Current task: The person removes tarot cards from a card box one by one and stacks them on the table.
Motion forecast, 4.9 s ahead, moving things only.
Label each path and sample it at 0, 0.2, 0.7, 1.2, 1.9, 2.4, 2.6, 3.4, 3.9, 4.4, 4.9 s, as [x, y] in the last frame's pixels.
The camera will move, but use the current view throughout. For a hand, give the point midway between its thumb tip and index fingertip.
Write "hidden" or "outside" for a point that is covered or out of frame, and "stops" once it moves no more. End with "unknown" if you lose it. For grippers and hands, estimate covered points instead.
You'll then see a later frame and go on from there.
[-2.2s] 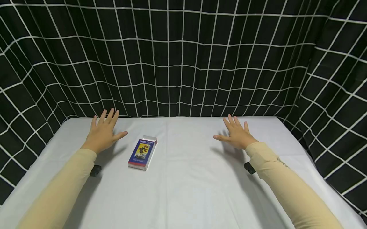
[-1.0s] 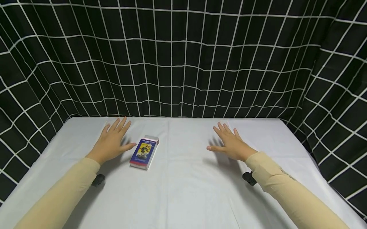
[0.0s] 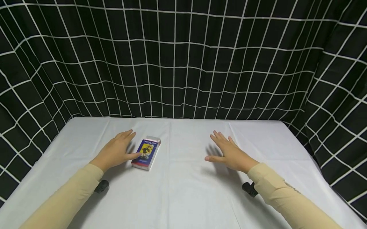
purple tarot card box: [146, 153] [146, 153] [146, 153] [146, 153] [147, 152] [147, 151] [147, 151] [153, 154] [157, 156] [166, 162] [169, 166]
left hand: [150, 140] [152, 142] [155, 143] [156, 142] [156, 143] [157, 147] [157, 149] [161, 153] [164, 155] [174, 158] [176, 161]

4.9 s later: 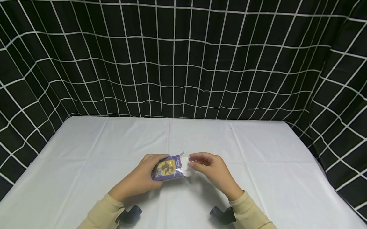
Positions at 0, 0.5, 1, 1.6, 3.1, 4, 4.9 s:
right hand: [197, 156] [195, 160] [196, 160] [196, 162] [201, 157] [208, 153] [214, 153]

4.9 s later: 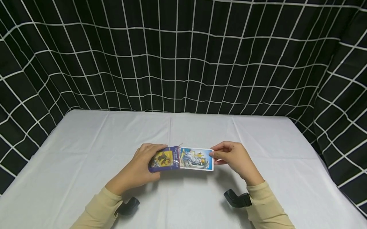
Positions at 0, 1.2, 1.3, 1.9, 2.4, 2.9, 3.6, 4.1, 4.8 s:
tarot card with blue sky illustration: [197, 159] [199, 163] [200, 161] [204, 150] [208, 140] [205, 144] [207, 148] [205, 150] [205, 151]
right hand: [216, 149] [219, 160] [220, 159] [223, 154] [222, 150] [218, 152] [218, 154] [217, 157] [216, 161]

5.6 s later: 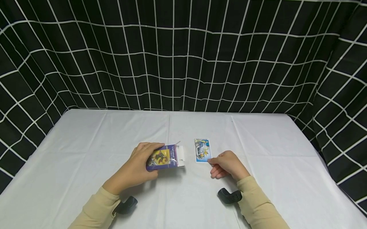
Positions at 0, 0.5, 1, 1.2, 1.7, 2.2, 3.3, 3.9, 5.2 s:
purple tarot card box: [162, 157] [161, 156] [161, 157] [162, 157] [163, 158] [164, 159] [167, 162] stops
right hand: [216, 160] [214, 153] [208, 150] [205, 150] [201, 151] [196, 152] [193, 153] [198, 149] [206, 149]

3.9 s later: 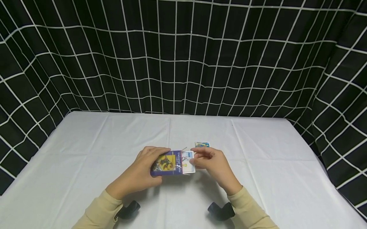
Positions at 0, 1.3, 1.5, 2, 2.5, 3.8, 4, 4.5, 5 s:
purple tarot card box: [166, 163] [165, 164] [166, 164] [164, 163] [162, 161] [158, 157] stops
pale tarot card with knight on horse: [188, 162] [192, 165] [193, 165] [193, 163] [194, 163] [202, 146] [202, 145] [203, 143] [203, 148]
left hand: [176, 159] [175, 159] [176, 160] [174, 158] [172, 157] [169, 153] stops
right hand: [199, 152] [207, 151] [207, 151] [209, 151] [212, 152] [220, 150] [220, 151] [219, 152] [217, 154]

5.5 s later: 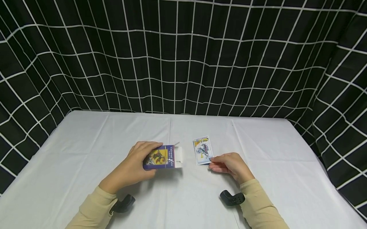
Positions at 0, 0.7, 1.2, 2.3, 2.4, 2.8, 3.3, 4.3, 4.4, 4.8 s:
purple tarot card box: [159, 157] [159, 157] [160, 158] [159, 158] [159, 157] [159, 157] [161, 159] [167, 165] stops
left hand: [169, 153] [170, 154] [170, 154] [170, 154] [170, 153] [168, 153] [171, 155] [177, 160] stops
right hand: [217, 156] [216, 160] [218, 161] [217, 158] [218, 155] [210, 148] [197, 153] [193, 157] stops

